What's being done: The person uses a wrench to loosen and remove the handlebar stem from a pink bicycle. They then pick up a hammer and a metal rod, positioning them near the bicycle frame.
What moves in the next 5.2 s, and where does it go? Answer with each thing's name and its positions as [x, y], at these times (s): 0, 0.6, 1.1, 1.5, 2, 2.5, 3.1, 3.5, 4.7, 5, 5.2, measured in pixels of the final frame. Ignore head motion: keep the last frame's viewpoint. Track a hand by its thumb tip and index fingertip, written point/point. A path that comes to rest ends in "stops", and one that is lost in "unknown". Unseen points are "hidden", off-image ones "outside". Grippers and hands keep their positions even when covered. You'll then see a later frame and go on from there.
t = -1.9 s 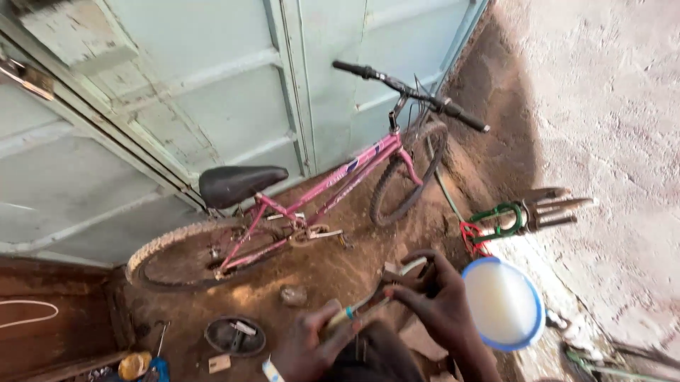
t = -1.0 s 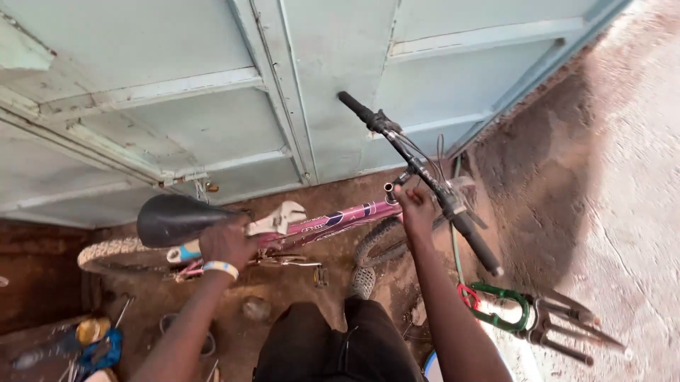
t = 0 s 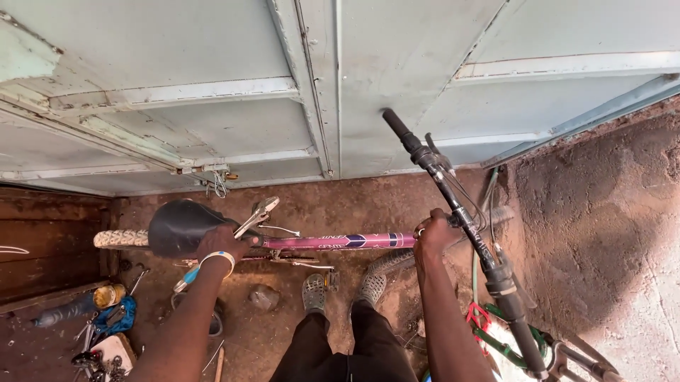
pink bicycle: [319, 243] [325, 258] [322, 268] [319, 265] [304, 262] [294, 261] [374, 162] stops
adjustable wrench with blue handle: [236, 236] [239, 258] [236, 269] [239, 267] [235, 261] [229, 248] outside outside [172, 358] [171, 353] [171, 353]
left hand: [252, 241]/[239, 242] [253, 261]/[241, 264] [252, 269]/[243, 272] [256, 268]/[246, 271] [258, 257]/[245, 258] [258, 241]/[250, 242] outside outside outside outside outside
right hand: [434, 212]/[436, 219] [441, 232]/[439, 247] [427, 263]/[453, 270] [397, 251]/[415, 265] [394, 238]/[405, 242] [390, 244]/[402, 234] outside outside [186, 344]/[185, 346] [197, 330]/[195, 333] [195, 310]/[203, 307]

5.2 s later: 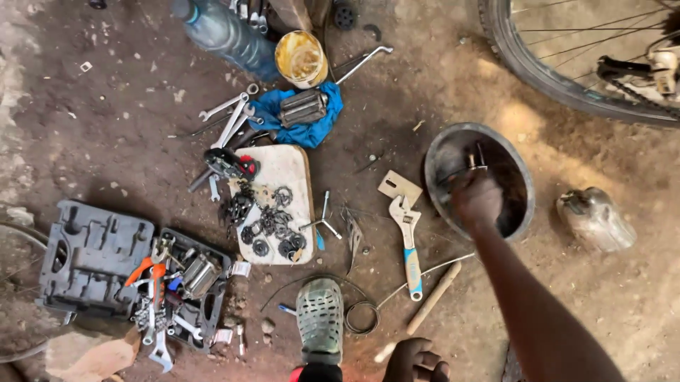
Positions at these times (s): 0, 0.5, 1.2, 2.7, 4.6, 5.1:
claw hammer: [221, 164] [221, 164] [221, 164] [166, 222] hidden hidden
thin metal rod: [471, 160] [422, 199] [321, 279] outside hidden hidden
left hand: [443, 357]/[430, 343] [451, 341]/[437, 329] [306, 323]/[324, 325] [109, 266]/[121, 262] unknown
right hand: [452, 179]/[463, 181] [455, 175]/[460, 172] [335, 282]/[338, 235] [233, 322]/[218, 338] unknown

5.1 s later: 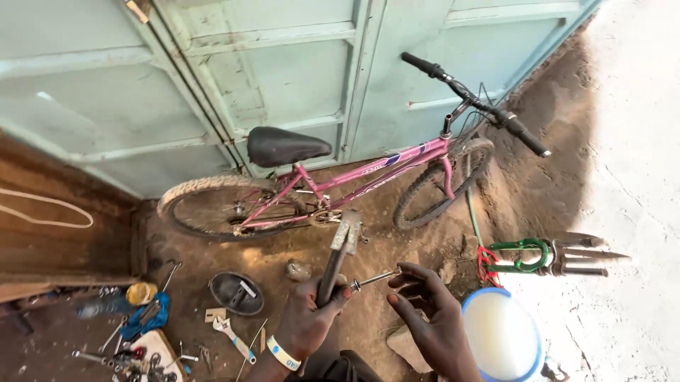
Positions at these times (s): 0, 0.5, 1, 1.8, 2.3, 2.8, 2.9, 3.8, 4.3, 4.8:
pink bicycle: [351, 183] [351, 183] [351, 183] [356, 182] [358, 191] [359, 191] [358, 191] [362, 191] [365, 188] [354, 189]
claw hammer: [335, 265] [395, 183] [458, 161] [383, 150] [347, 133] [334, 149] [335, 152] [325, 159] [344, 147] [397, 116]
thin metal rod: [374, 279] [408, 210] [474, 176] [461, 103] [448, 126] [450, 122] [449, 122] hidden hidden hidden
left hand: [349, 293]/[348, 293] [392, 212]/[383, 218] [463, 182]/[449, 191] [390, 167]/[380, 176] [352, 149]/[339, 159] [344, 165]/[336, 178] [344, 167]/[337, 179] [335, 175]/[331, 184] [349, 164]/[340, 172] [397, 137]/[390, 138]
right hand: [392, 300]/[400, 268] [413, 213]/[409, 203] [479, 174]/[475, 173] [467, 94]/[468, 99] [452, 124]/[451, 124] [450, 125]/[452, 111] [450, 120]/[449, 112] [441, 115]/[459, 125] stops

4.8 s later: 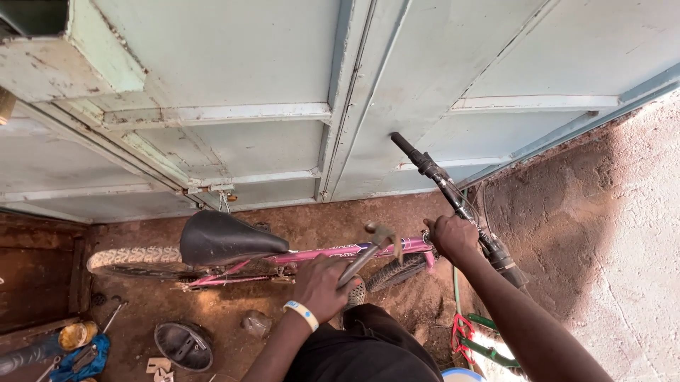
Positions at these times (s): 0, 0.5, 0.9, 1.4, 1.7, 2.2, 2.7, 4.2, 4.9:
pink bicycle: [324, 255] [341, 253] [340, 251] [339, 253] [334, 253] [336, 253] [336, 253] [342, 251] [331, 256]
claw hammer: [361, 259] [349, 228] [331, 244] [306, 270] [299, 271] [305, 273] [303, 275] [318, 270] [415, 266]
left hand: [358, 280]/[351, 275] [344, 246]/[338, 241] [331, 265]/[324, 266] [311, 290]/[301, 290] [304, 291]/[299, 291] [310, 295]/[304, 290] [310, 294]/[301, 296] [320, 291]/[312, 289] [400, 270]/[392, 263]
right hand: [425, 219]/[446, 238] [427, 234]/[437, 232] [429, 227]/[435, 224] [421, 226]/[443, 232] [421, 221]/[444, 236] [420, 222]/[442, 241] [425, 219]/[441, 238] [429, 217]/[440, 244] [427, 228]/[423, 229]

